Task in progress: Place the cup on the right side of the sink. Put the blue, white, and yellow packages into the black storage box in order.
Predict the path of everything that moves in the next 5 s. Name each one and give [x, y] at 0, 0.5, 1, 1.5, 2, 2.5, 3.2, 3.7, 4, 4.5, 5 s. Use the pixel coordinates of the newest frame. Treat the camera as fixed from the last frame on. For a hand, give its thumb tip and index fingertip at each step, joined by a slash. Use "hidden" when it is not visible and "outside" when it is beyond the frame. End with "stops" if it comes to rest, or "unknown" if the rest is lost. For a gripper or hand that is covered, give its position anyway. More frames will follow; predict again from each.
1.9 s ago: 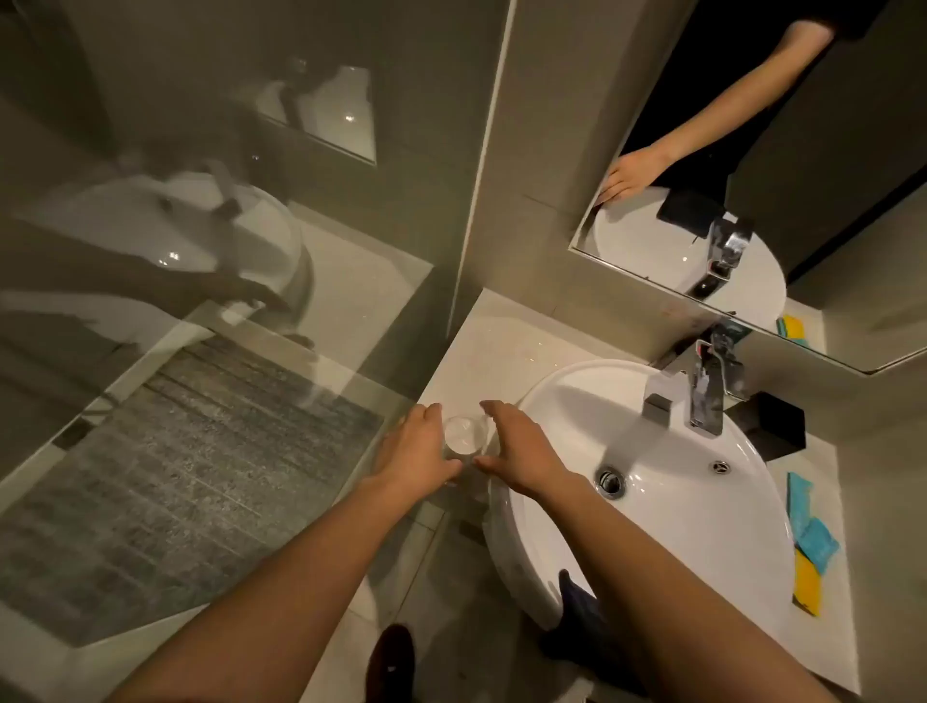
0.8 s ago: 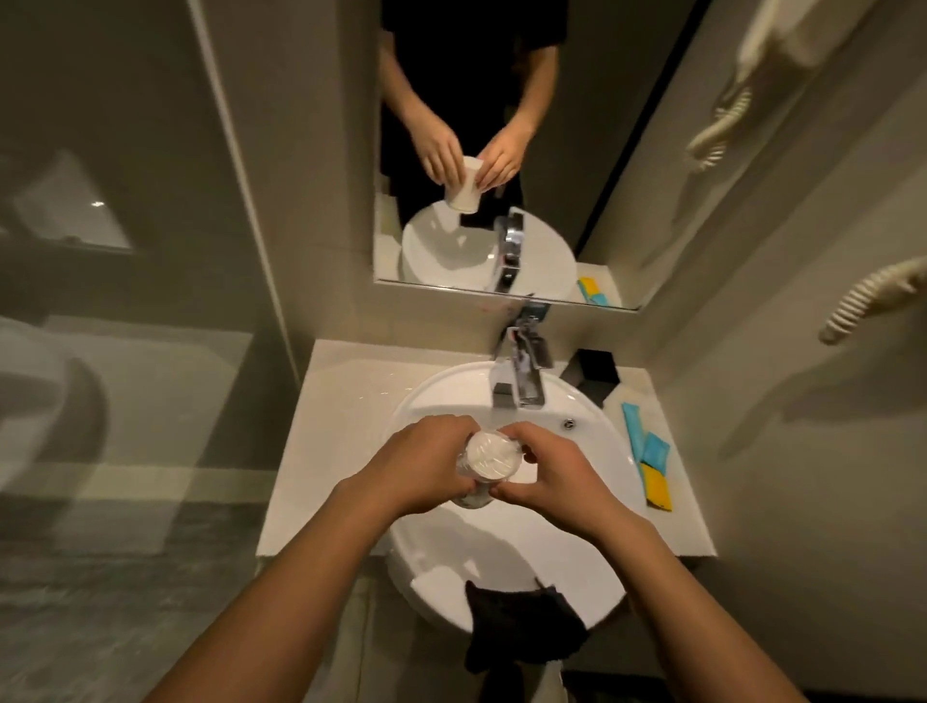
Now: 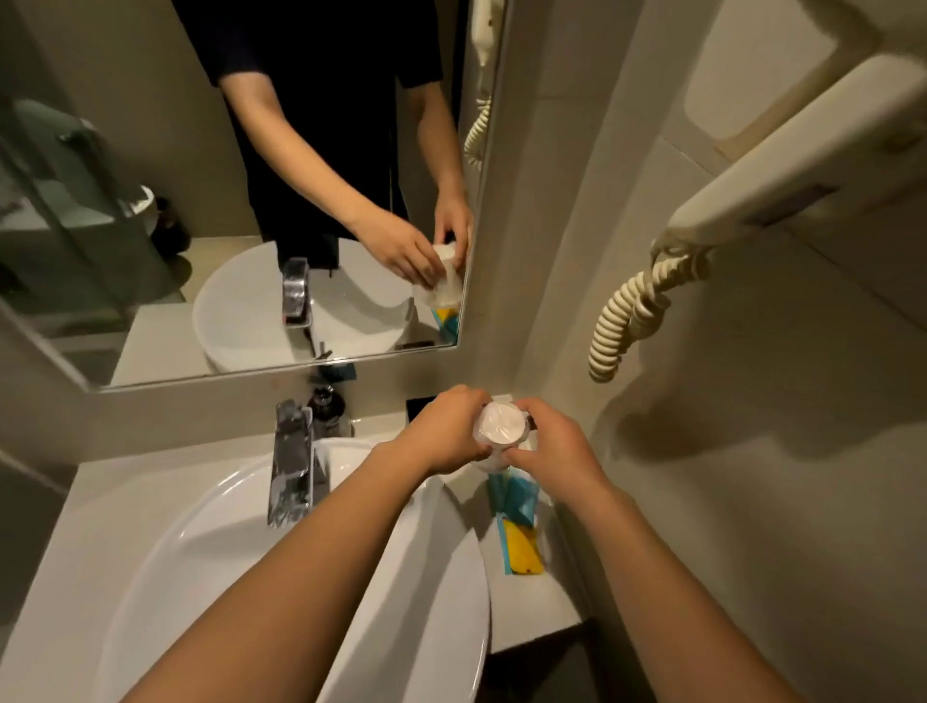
plastic-wrapped white cup: [500, 429] [501, 382] [502, 390] [483, 396] stops
long blue package: [500, 500] [500, 500] [500, 500] [500, 500] [496, 489] [493, 490] [446, 349] [416, 387] stops
long white package with black label: hidden hidden hidden hidden hidden hidden hidden hidden hidden [518, 496] [514, 460]
small blue packet: [521, 500] [521, 500] [521, 500] [521, 500] [521, 500] [521, 500] [521, 500] [522, 491] [522, 486] [523, 477] [500, 503]
left hand: [494, 452]/[489, 414] [494, 404]/[492, 382] [487, 407]/[486, 397] [452, 437]/[436, 407] [390, 482]/[347, 459] [400, 464]/[342, 451] stops
right hand: [497, 456]/[505, 412] [505, 411]/[513, 383] [501, 417]/[517, 395] [508, 466]/[521, 447] [497, 482]/[504, 469] [485, 477]/[499, 470] [456, 340]/[459, 349] [422, 380]/[423, 383] [437, 389]/[438, 381] [528, 485]/[536, 480] [497, 495]/[515, 491]

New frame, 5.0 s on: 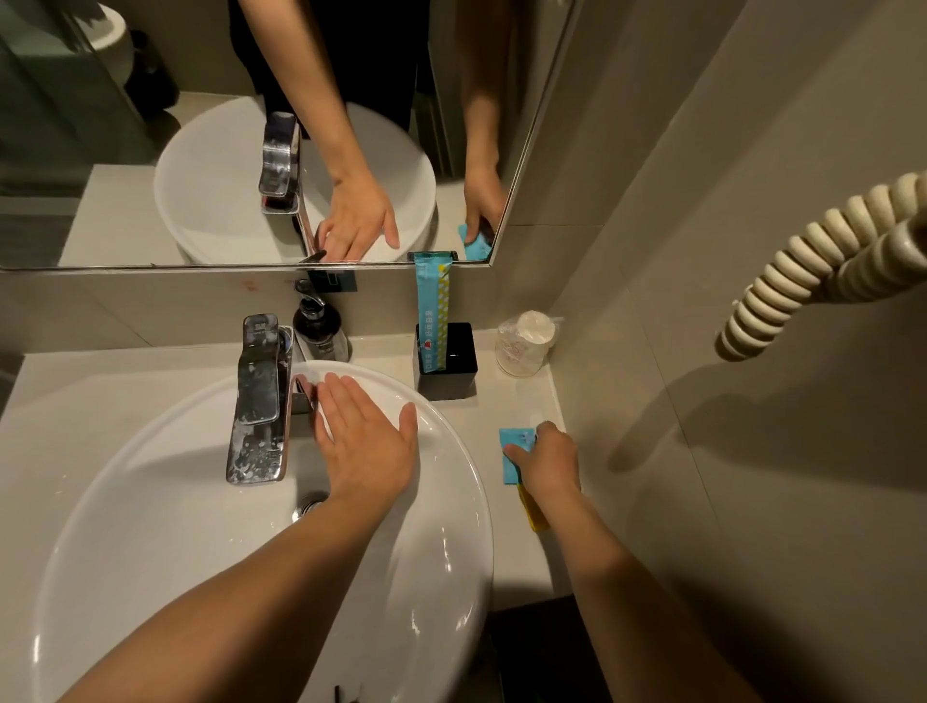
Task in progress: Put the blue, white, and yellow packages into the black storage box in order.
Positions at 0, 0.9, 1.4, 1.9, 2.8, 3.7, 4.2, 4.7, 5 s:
long white package with black label: [541, 410] [551, 322] [464, 302] [457, 307] stops
small blue packet: [516, 454] [495, 452] [495, 452] [495, 452] [495, 444] [436, 358] stops
small yellow packet: [532, 509] [532, 509] [532, 509] [532, 509] [532, 509] [532, 509] [532, 509] [523, 479] [519, 476]
right hand: [513, 444]/[533, 440] [542, 348]/[548, 366] [473, 304]/[474, 320] [476, 320]/[475, 319] [505, 432]/[513, 430] [457, 343]/[456, 346] [442, 352]/[443, 344] [532, 453]/[535, 444] [517, 494]/[523, 459]

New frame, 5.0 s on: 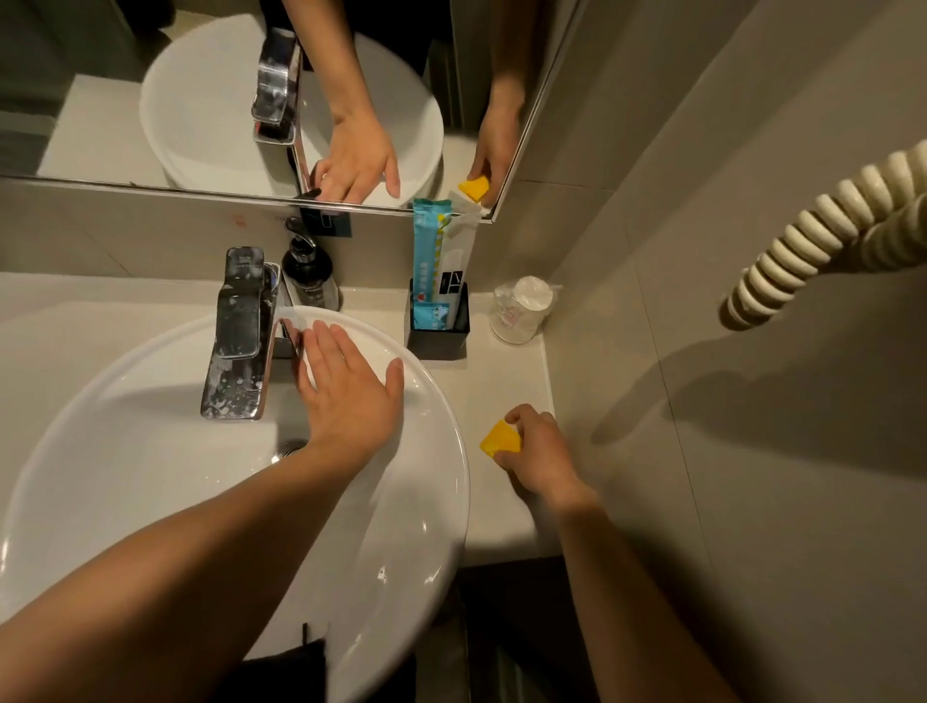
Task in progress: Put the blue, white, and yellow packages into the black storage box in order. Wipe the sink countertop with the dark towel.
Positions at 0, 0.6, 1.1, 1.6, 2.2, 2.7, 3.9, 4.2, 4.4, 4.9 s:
small yellow packet: [501, 439] [485, 319] [444, 306] [438, 319] stops
dark towel: [278, 674] [278, 674] [278, 674] [278, 674] [278, 674] [289, 679] [82, 464] [26, 321] [74, 317] [99, 317]
left hand: [392, 362]/[330, 329] [392, 360]/[328, 328] [390, 359]/[329, 329] [390, 359]/[330, 328] [373, 377]/[317, 335] outside/[189, 675] outside outside outside [68, 354]/[69, 308]
right hand: [498, 458]/[507, 425] [513, 321]/[510, 325] [467, 289]/[464, 300] [458, 304]/[455, 304] [408, 395]/[411, 395] outside/[293, 643] outside outside [37, 267]/[104, 263] [102, 355]/[160, 309]

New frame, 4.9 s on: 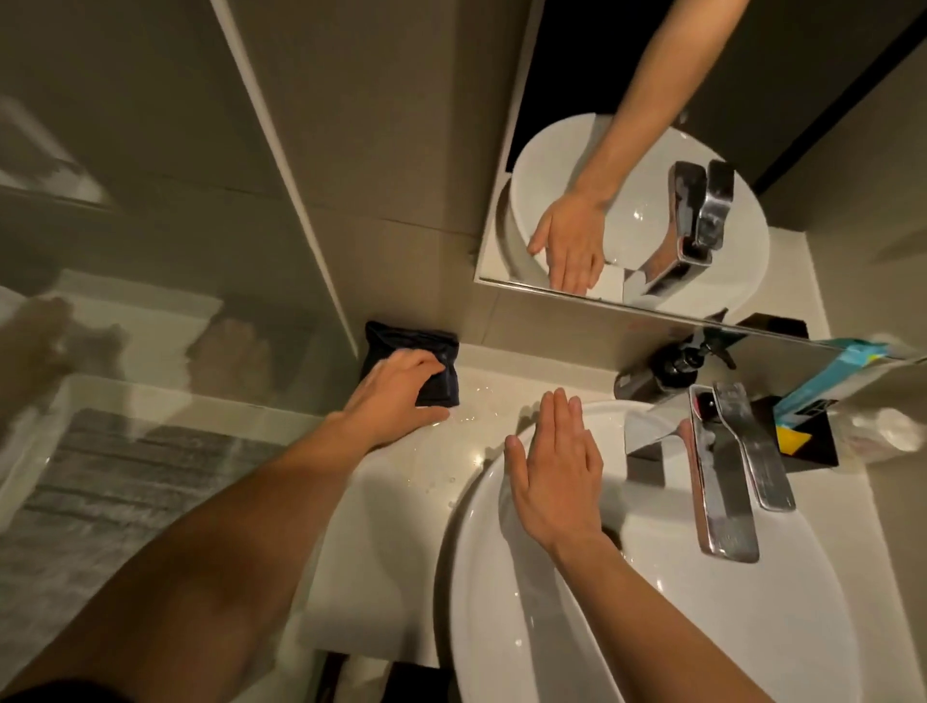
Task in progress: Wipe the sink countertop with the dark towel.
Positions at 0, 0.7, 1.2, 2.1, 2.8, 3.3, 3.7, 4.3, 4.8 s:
dark towel: [413, 362] [410, 357] [407, 367] [355, 547] [349, 692] [477, 326] [468, 378] [417, 463] [386, 573]
left hand: [447, 414]/[440, 368] [416, 356]/[411, 370] [428, 403]/[431, 372] [378, 574]/[385, 533] [309, 610]/[348, 602] [473, 336]/[482, 338] [474, 408]/[487, 394] [432, 495]/[442, 468] [416, 611]/[435, 578]
right hand: [518, 435]/[552, 394] [518, 435]/[550, 395] [518, 436]/[553, 395] [500, 450]/[570, 407] stops

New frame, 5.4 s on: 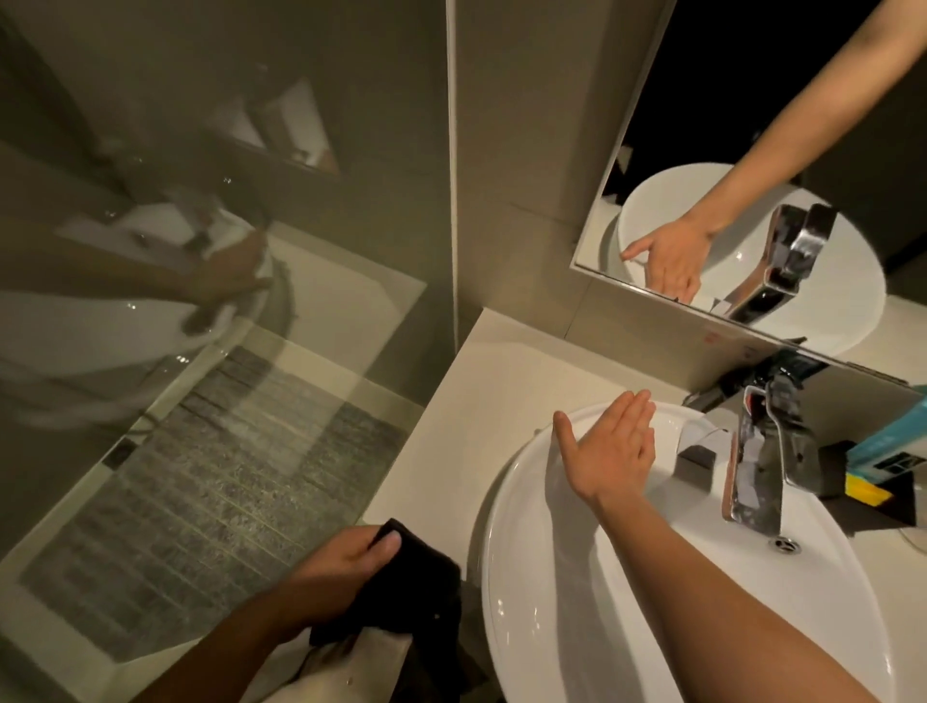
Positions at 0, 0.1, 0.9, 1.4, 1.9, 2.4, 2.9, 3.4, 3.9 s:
dark towel: [401, 583] [400, 542] [597, 371] [569, 377] [524, 398] [476, 444] [436, 527] [464, 668] outside
left hand: [400, 537]/[407, 565] [400, 491]/[413, 518] [599, 389]/[613, 389] [567, 408]/[585, 393] [527, 435]/[544, 414] [484, 485]/[500, 456] [469, 573]/[475, 539] [426, 598]/[476, 584] outside
right hand: [563, 414]/[634, 399] [564, 413]/[634, 399] [564, 413]/[633, 398] [563, 414]/[632, 395] [564, 415]/[632, 398] [562, 417]/[631, 400] [566, 417]/[632, 400] [572, 605]/[549, 582] outside

